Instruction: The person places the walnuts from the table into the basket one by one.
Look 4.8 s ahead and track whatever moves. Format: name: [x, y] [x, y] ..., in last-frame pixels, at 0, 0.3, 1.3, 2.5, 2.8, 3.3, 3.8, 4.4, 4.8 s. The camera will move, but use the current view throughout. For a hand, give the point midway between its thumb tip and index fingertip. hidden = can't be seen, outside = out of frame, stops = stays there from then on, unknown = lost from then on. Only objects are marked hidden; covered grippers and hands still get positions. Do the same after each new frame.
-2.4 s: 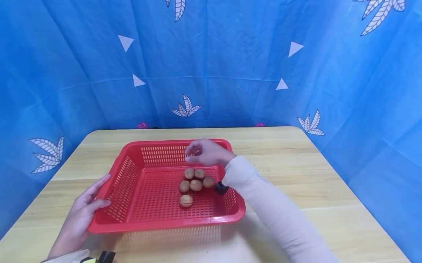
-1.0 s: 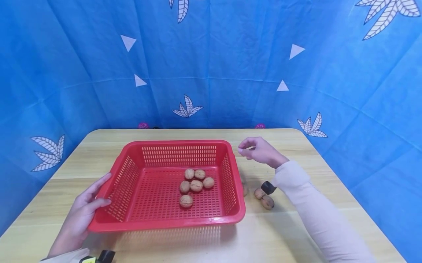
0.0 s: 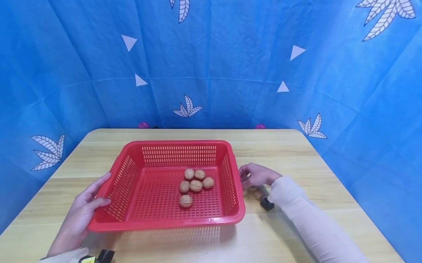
brown walnut: hidden hidden [244, 168] [226, 145] [212, 147] [198, 150] [193, 159] [194, 167] [191, 168]
right hand: [236, 185] [235, 187] [238, 167] [217, 144] [204, 146] [190, 150] [186, 160] [187, 167] [187, 166]

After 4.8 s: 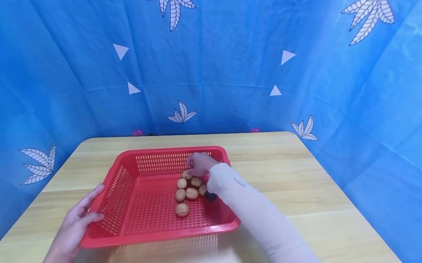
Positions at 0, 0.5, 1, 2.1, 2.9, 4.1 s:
brown walnut: [255, 198] [255, 198] [255, 198] [255, 198] [253, 196] [241, 158]
left hand: [99, 197] [100, 196] [100, 197] [99, 196] [101, 198] [111, 177]
right hand: [183, 172] [181, 161] [216, 147] [250, 182] [246, 194] [236, 154]

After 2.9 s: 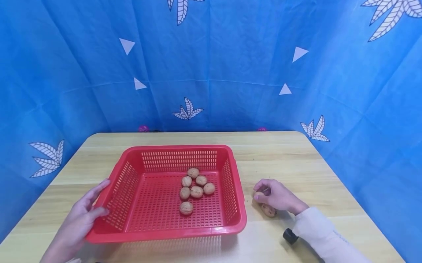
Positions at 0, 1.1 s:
brown walnut: [260, 198] [248, 158]
left hand: [106, 194] [116, 174]
right hand: [252, 195] [243, 154]

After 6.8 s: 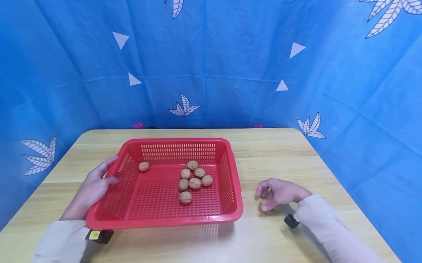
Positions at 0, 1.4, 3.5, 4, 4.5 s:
brown walnut: [264, 205] [239, 161] [174, 167] [165, 178] [165, 178]
right hand: [257, 204] [235, 157] [168, 168] [167, 167] [173, 153]

